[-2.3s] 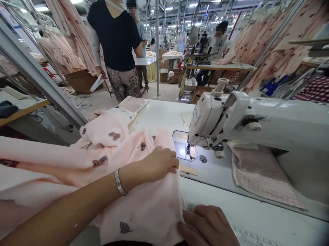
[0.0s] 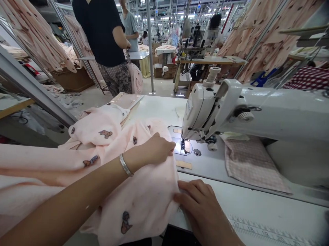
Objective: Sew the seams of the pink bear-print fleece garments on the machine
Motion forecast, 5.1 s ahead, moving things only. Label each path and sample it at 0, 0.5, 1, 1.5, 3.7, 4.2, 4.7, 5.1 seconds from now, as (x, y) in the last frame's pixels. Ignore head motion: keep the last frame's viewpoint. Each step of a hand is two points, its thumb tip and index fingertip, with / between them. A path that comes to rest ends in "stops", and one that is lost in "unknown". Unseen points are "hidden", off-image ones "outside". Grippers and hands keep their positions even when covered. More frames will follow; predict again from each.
pink bear-print fleece garment: (118, 161) (115, 168) (120, 156) (123, 155) (104, 148) (108, 155) (111, 154) (114, 154)
left hand: (171, 151)/(168, 154) (170, 161)/(172, 161) (183, 164)/(184, 150) (181, 162)/(185, 151) (133, 169)/(141, 154) (153, 170)/(157, 150) (167, 159)/(164, 157) (177, 168)/(174, 168)
right hand: (184, 197)/(174, 199) (185, 199)/(176, 200) (194, 185)/(184, 186) (194, 183)/(185, 182) unknown

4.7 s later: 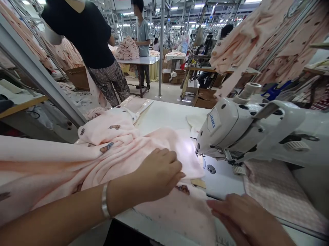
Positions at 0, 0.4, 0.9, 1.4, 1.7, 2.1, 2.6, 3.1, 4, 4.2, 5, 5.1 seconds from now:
pink bear-print fleece garment: (121, 164) (123, 163) (123, 161) (121, 162) (123, 162) (123, 161) (124, 160) (123, 159) (124, 156) (124, 156) (126, 151) (125, 148)
left hand: (182, 177)/(176, 172) (192, 188)/(187, 187) (181, 173)/(177, 173) (179, 193)/(177, 184) (189, 196)/(185, 185) (187, 179)/(185, 176) (189, 186)/(186, 181) (189, 191)/(196, 183) (194, 168)/(188, 172) (193, 174)/(193, 172) (191, 161)/(188, 159) (181, 161)/(183, 156)

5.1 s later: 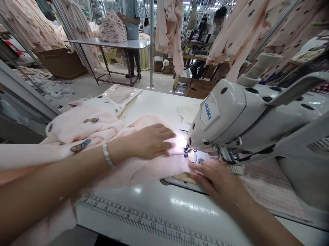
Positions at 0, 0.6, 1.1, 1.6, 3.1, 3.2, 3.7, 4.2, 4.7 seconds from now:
pink bear-print fleece garment: (103, 147) (107, 170) (108, 171) (110, 169) (114, 164) (114, 165) (114, 159) (113, 159) (101, 180)
left hand: (170, 157)/(172, 151) (175, 196)/(182, 173) (184, 185)/(185, 171) (185, 181)/(186, 168) (184, 172)/(184, 153) (184, 171)/(184, 151) (183, 162)/(183, 144) (181, 169)/(182, 150) (169, 178)/(167, 170)
right hand: (196, 173)/(191, 166) (192, 168)/(198, 173) (203, 182)/(196, 166) (195, 189)/(193, 163) (197, 181)/(194, 158) (198, 179)/(194, 158) (199, 169)/(197, 154) unknown

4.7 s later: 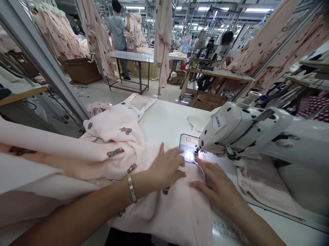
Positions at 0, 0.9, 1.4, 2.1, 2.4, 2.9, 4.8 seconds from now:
pink bear-print fleece garment: (131, 167) (121, 196) (124, 192) (113, 182) (116, 173) (122, 176) (130, 165)
left hand: (185, 171)/(183, 165) (204, 243)/(206, 216) (202, 240)/(200, 231) outside/(186, 222) outside/(197, 177) (194, 208)/(208, 210) (192, 179)/(202, 180)
right hand: (195, 178)/(194, 161) (229, 229)/outside (226, 221)/(226, 238) (210, 217)/(229, 237) (214, 206)/(230, 220) (225, 226)/(230, 242) unknown

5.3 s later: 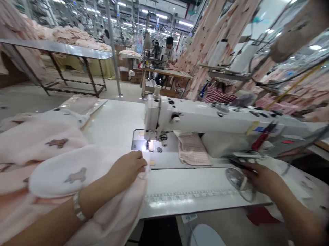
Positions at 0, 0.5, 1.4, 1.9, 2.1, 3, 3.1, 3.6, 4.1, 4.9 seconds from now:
pink bear-print fleece garment: (67, 178) (61, 188) (59, 191) (60, 191) (60, 191) (61, 191) (61, 191) (61, 190) (52, 190) (65, 188)
black thread snips: (209, 164) (177, 165) (140, 158) (143, 158) (143, 159) (157, 167) (155, 165) (156, 167) (203, 166) (203, 166)
left hand: (143, 164)/(146, 169) (140, 160)/(143, 162) (139, 154)/(142, 154) (138, 154)/(140, 153) (138, 154)/(140, 154) (143, 164)/(146, 167) (142, 162)/(147, 165) (142, 158)/(146, 163) (136, 156)/(144, 153) (131, 163)/(130, 163)

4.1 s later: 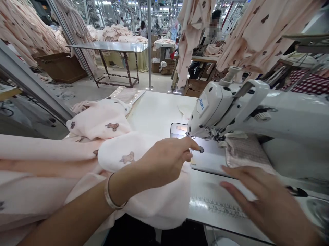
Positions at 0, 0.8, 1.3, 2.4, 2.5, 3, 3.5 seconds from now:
pink bear-print fleece garment: (113, 167) (117, 165) (116, 165) (121, 155) (120, 154) stops
left hand: (185, 153)/(195, 152) (171, 157)/(169, 157) (182, 161)/(185, 151) (185, 147)/(185, 146) (186, 147)/(185, 145) (186, 148)/(181, 151) (185, 154)/(187, 154)
right hand: (225, 181)/(222, 167) (188, 168)/(186, 171) (189, 181)/(185, 170) (189, 157)/(187, 152) (190, 156)/(187, 152) (191, 162)/(187, 159) (190, 163)/(187, 161)

